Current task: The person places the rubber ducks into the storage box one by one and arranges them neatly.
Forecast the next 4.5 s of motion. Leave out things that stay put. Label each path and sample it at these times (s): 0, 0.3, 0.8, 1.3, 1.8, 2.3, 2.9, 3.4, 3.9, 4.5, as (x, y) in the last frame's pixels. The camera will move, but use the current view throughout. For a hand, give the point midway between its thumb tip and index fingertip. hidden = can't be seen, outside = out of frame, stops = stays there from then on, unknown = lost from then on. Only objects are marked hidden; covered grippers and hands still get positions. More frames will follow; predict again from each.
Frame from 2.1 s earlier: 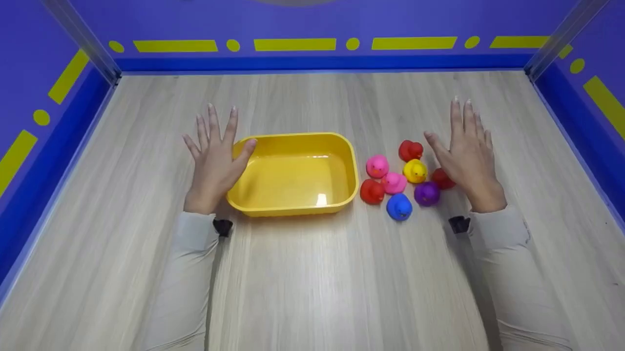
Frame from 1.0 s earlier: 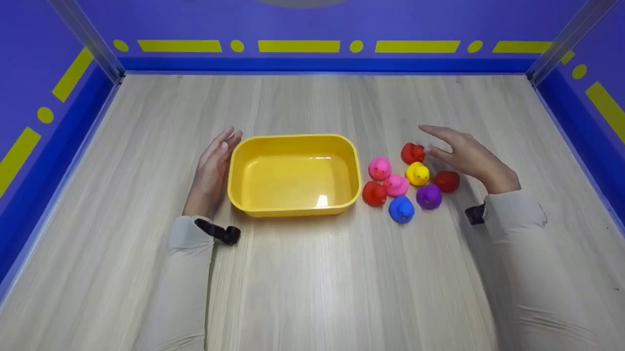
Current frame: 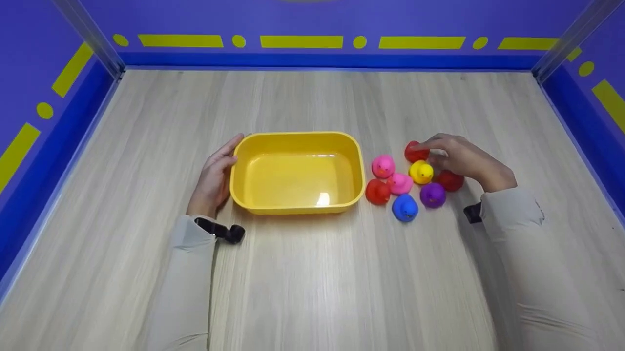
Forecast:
red rubber duck: (416, 152) (417, 152) (417, 151) (414, 147) (407, 139) (387, 133) (362, 130) (337, 132) (314, 138) (297, 145)
right hand: (425, 162) (426, 160) (424, 159) (420, 155) (411, 147) (393, 140) (367, 138) (341, 138) (318, 145) (302, 152)

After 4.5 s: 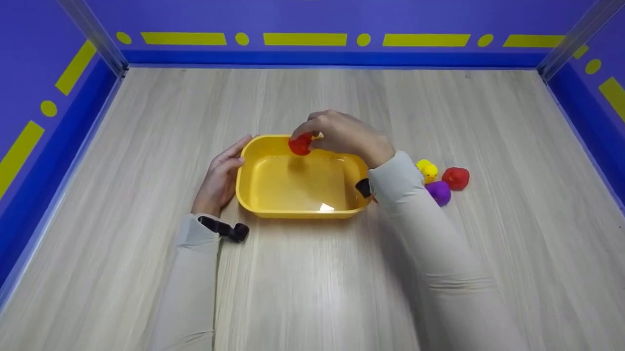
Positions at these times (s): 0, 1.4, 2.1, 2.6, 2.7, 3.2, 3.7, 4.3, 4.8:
red rubber duck: (301, 143) (276, 165) stops
right hand: (305, 150) (279, 168) (278, 172) (278, 172) (279, 171) (286, 167) (297, 156) (327, 147) (354, 154)

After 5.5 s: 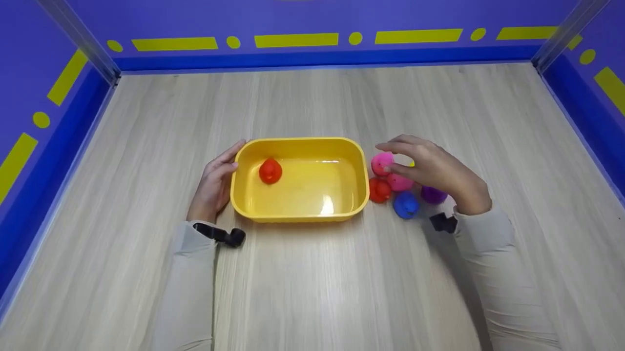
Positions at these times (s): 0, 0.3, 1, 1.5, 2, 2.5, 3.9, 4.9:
pink rubber duck: (400, 181) (400, 181) (400, 181) (399, 181) (397, 180) (399, 179) (395, 166) (369, 151)
right hand: (386, 165) (395, 170) (400, 175) (401, 180) (400, 183) (401, 183) (400, 172) (374, 158)

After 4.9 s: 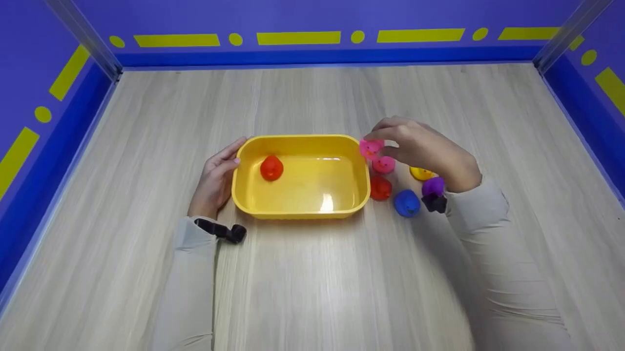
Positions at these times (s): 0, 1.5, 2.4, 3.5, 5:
pink rubber duck: (371, 148) (313, 150) (297, 161) stops
right hand: (376, 156) (318, 157) (300, 167) (298, 168) (321, 154)

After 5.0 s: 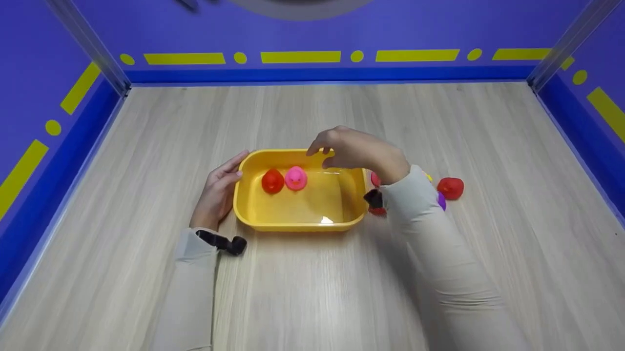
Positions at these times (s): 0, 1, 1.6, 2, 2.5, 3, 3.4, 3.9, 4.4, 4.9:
right hand: (320, 168) (373, 175) (399, 180) (413, 184) (418, 187) (422, 188) stops

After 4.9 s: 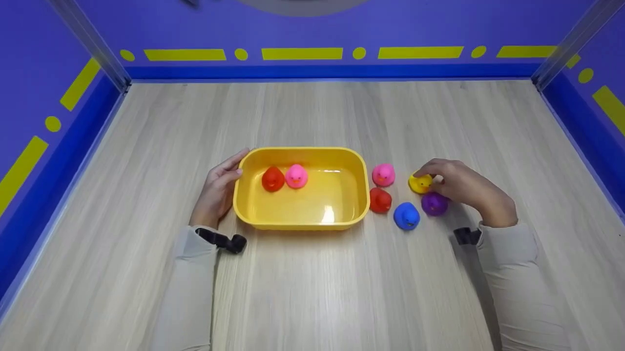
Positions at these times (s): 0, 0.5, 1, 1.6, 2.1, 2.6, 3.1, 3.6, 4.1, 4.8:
yellow rubber duck: (420, 182) (420, 181) (419, 178) (414, 172) (409, 165) (400, 161) (390, 158) (378, 157) (365, 157) (344, 158)
right hand: (428, 186) (427, 185) (425, 183) (420, 178) (413, 171) (404, 168) (395, 165) (382, 165) (368, 167) (348, 166)

